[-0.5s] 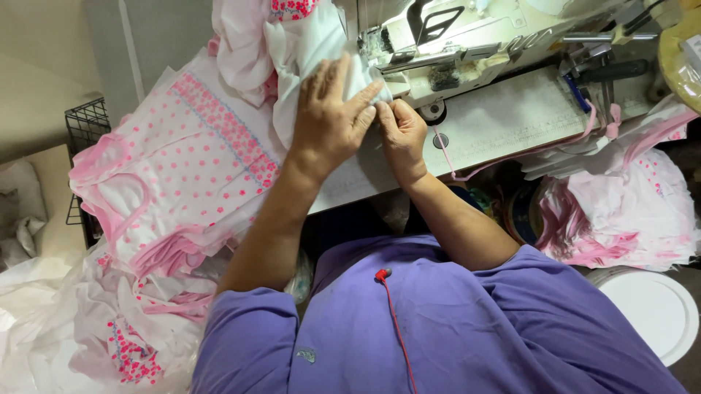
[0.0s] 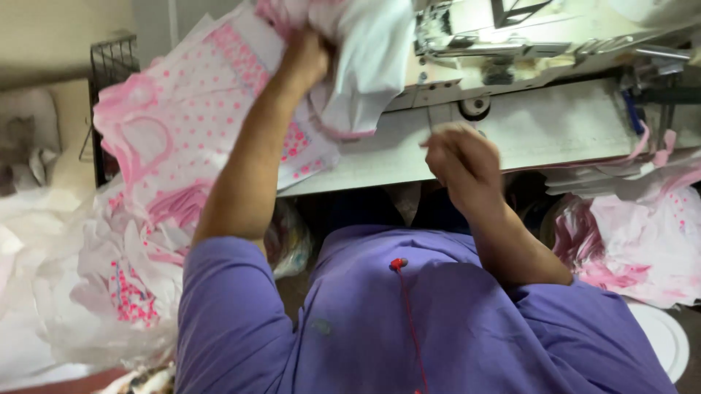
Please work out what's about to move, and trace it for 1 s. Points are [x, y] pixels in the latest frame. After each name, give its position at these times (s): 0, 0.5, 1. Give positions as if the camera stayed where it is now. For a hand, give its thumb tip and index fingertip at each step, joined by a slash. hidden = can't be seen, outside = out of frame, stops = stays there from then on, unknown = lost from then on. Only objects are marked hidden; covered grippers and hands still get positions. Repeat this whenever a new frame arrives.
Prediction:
white garment with pink floral trim: [356, 55] [323, 47] [323, 47]
pink polka-dot sleeveless top: [195, 112] [189, 121] [177, 131]
left hand: [304, 72]/[317, 50] [311, 142]/[302, 135] [258, 166]/[247, 139]
right hand: [430, 148]/[438, 158] [464, 374]/[450, 354] [298, 144]/[297, 134]

